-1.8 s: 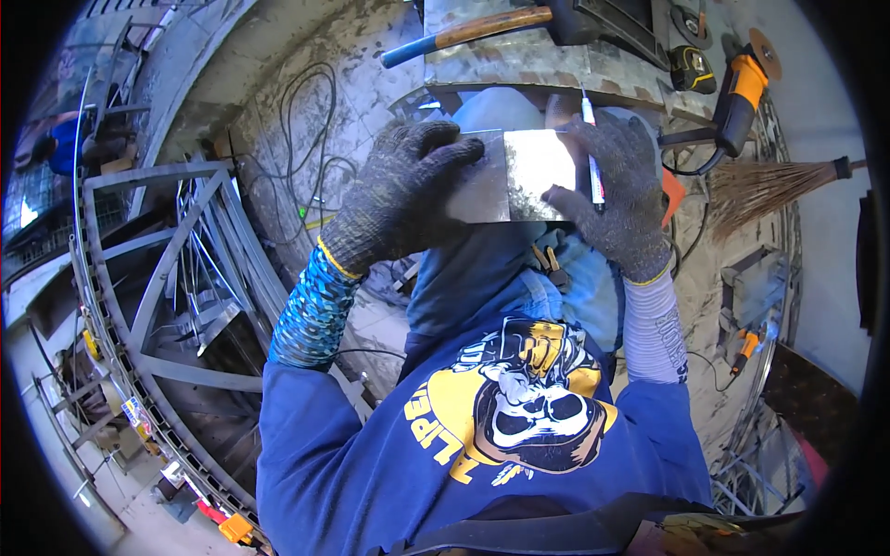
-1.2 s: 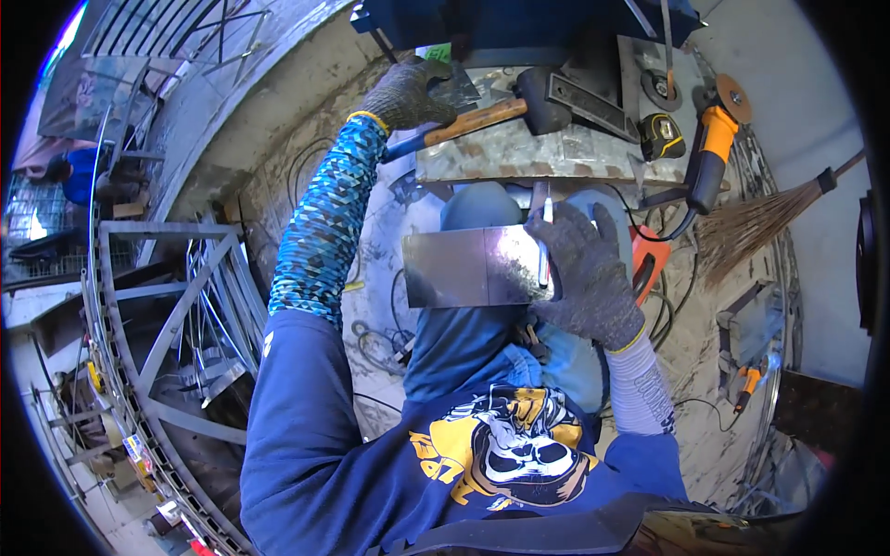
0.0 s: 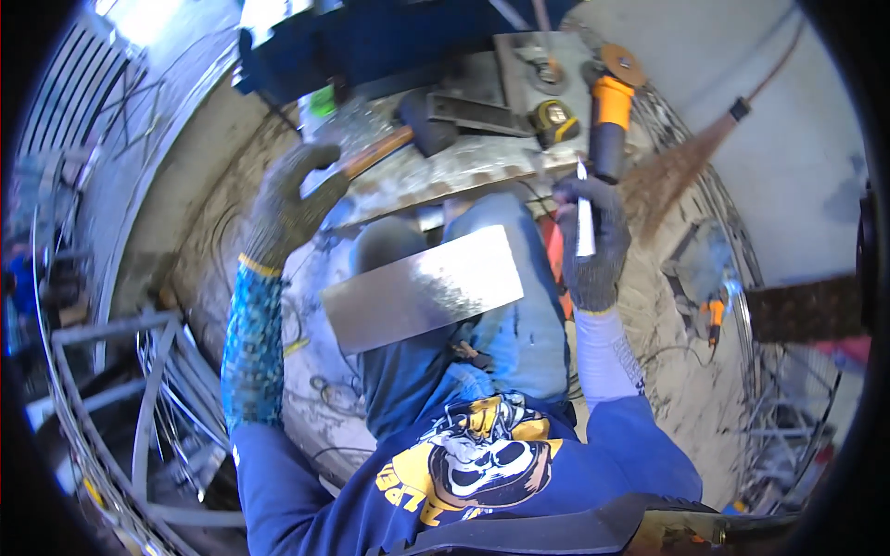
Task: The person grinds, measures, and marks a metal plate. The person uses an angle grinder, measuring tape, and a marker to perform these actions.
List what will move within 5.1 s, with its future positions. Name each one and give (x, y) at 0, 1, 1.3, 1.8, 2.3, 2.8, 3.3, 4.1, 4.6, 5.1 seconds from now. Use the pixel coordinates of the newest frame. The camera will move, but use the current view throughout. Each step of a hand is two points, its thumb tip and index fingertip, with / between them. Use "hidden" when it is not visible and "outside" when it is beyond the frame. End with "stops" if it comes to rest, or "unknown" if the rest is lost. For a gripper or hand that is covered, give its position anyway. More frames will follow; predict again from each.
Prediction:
white and red marker: (584, 211) (550, 182) (537, 177) (537, 178) (535, 171) (462, 132) (455, 149) (389, 133) (358, 126) (341, 148)
black and yellow tape measure: (553, 122) (553, 122) (553, 122) (553, 122) (553, 122) (553, 122) (553, 122) (553, 122) (553, 122) (573, 125)
left hand: (345, 181)/(335, 154) (381, 114)/(385, 99) (392, 122)/(390, 111) (379, 117)/(379, 103) (359, 132)/(369, 105) (364, 111)/(356, 100) (373, 139)/(376, 116) (419, 159)/(422, 139) (330, 133)/(324, 127) (316, 177)/(303, 154)
right hand: (561, 204)/(573, 187) (541, 206)/(532, 166) (532, 206)/(523, 185) (531, 204)/(523, 188) (529, 200)/(522, 184) (467, 151)/(454, 130) (463, 154)/(451, 132) (459, 165)/(441, 135) (547, 148)/(543, 98) (569, 124)/(568, 90)

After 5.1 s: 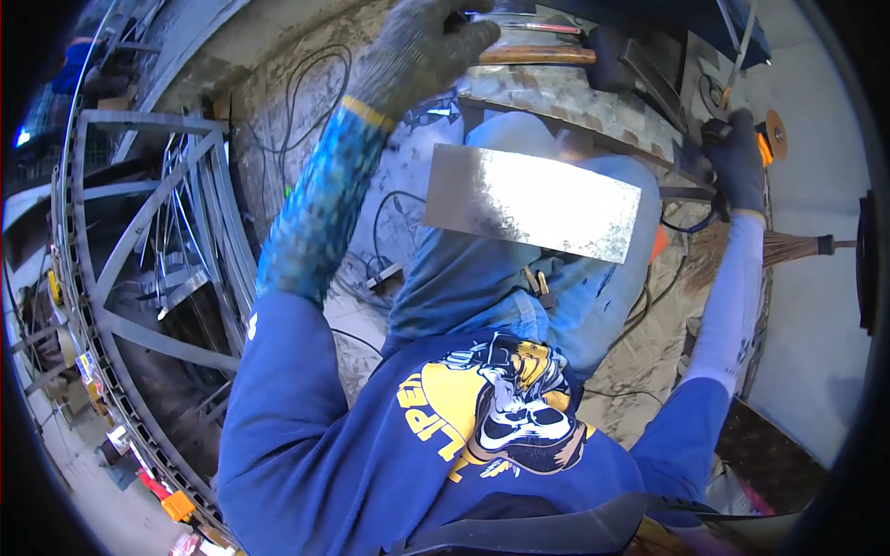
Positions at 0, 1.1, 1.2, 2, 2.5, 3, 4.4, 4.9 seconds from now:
black and yellow tape measure: (709, 146) (602, 213) (616, 214) (644, 226) (645, 225) (645, 221) stops
left hand: (497, 36)/(489, 11) (452, 158)/(453, 125) (426, 157)/(426, 129) (443, 164)/(438, 129) (455, 169)/(451, 138) (454, 169)/(458, 143) (472, 165)/(474, 149) (475, 165)/(475, 146)
right hand: (705, 144)/(719, 116) (595, 236)/(628, 199) (612, 236)/(641, 200) (637, 240)/(667, 211) (643, 241)/(666, 209) (638, 234)/(667, 205) stops

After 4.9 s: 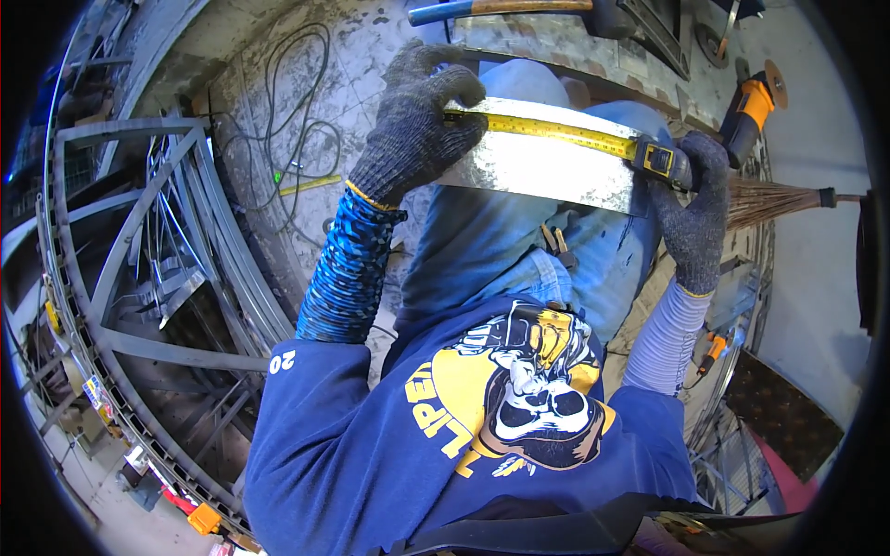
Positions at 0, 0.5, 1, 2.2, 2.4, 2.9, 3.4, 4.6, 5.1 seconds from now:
left hand: (474, 119)/(473, 99) (475, 123)/(475, 101) (474, 121)/(473, 105) (461, 121)/(458, 72) (471, 119)/(472, 69) (473, 130)/(489, 94) (469, 144)/(497, 114) (485, 146)/(514, 120) (488, 148)/(526, 122)
right hand: (651, 179)/(682, 143) (656, 180)/(682, 136) (652, 170)/(649, 118) (623, 165)/(598, 131) stops

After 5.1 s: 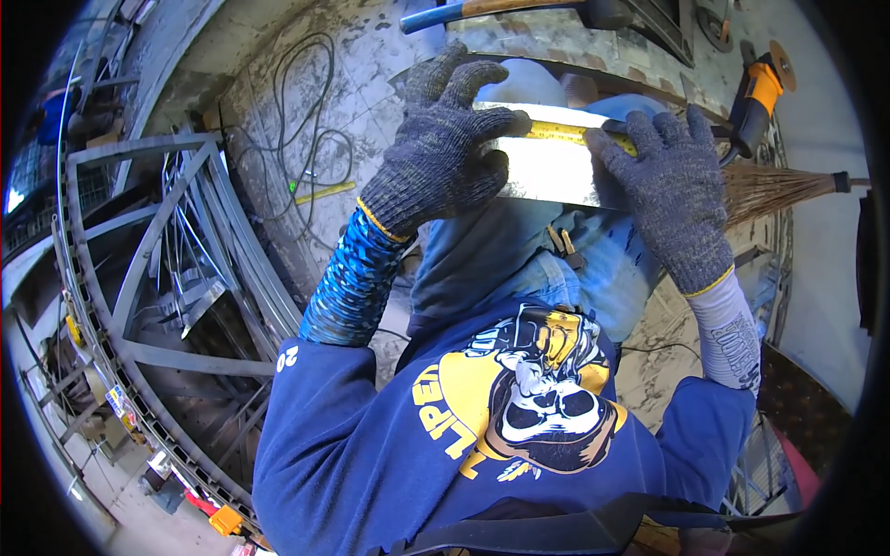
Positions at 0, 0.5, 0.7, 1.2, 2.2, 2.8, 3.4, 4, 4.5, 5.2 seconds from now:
left hand: (488, 152)/(524, 124) (485, 150)/(531, 127) (479, 145)/(522, 114) (432, 113)/(428, 80) (433, 275)/(434, 258) (437, 273)/(436, 257) (433, 272)/(435, 254) (409, 252)/(418, 238) (456, 133)/(441, 90) (464, 131)/(438, 77)

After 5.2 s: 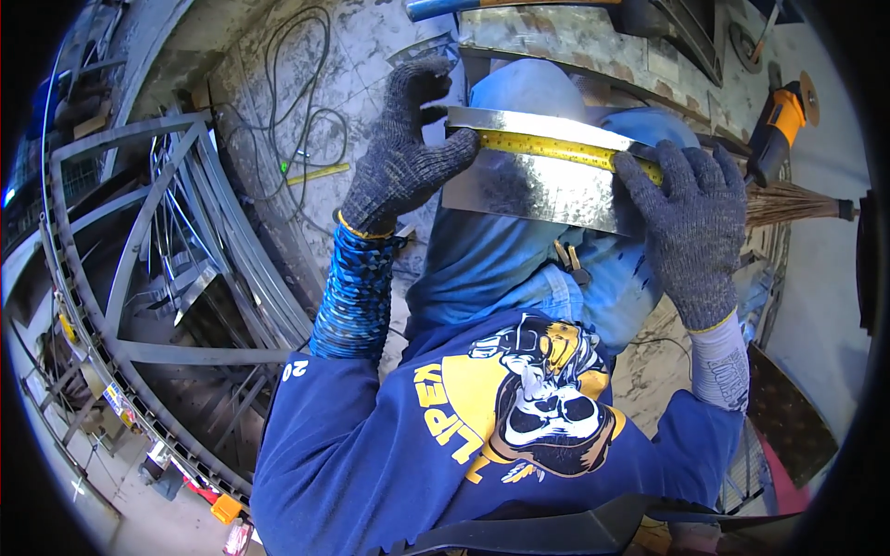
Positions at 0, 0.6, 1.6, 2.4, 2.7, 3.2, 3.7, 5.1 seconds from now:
left hand: (475, 137)/(449, 74) (472, 139)/(467, 104) (480, 141)/(480, 110) (479, 137)/(479, 103) (468, 143)/(471, 96) (466, 155)/(483, 126) (474, 166)/(493, 125) (465, 160)/(478, 126)
right hand: (648, 195)/(630, 154) (655, 194)/(625, 153) (647, 191)/(603, 155) (635, 185)/(590, 155) (633, 183)/(587, 156) (631, 184)/(587, 157) (633, 182)/(587, 154) (628, 187)/(587, 157)

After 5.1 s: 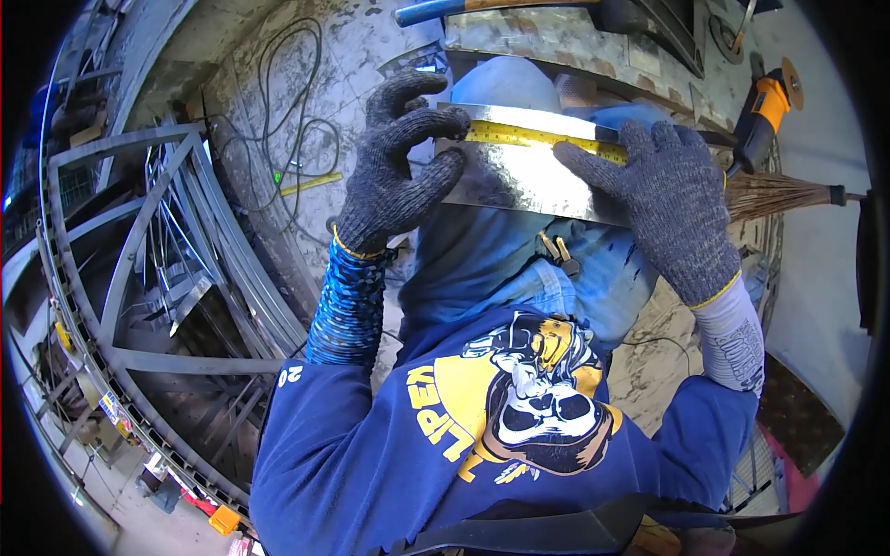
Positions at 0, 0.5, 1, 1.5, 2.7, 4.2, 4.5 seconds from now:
left hand: (453, 158)/(465, 124) (434, 130)/(435, 95) (442, 136)/(444, 99) (442, 157)/(439, 119) (453, 160)/(470, 123) (477, 163)/(495, 127) (476, 162)/(494, 127)

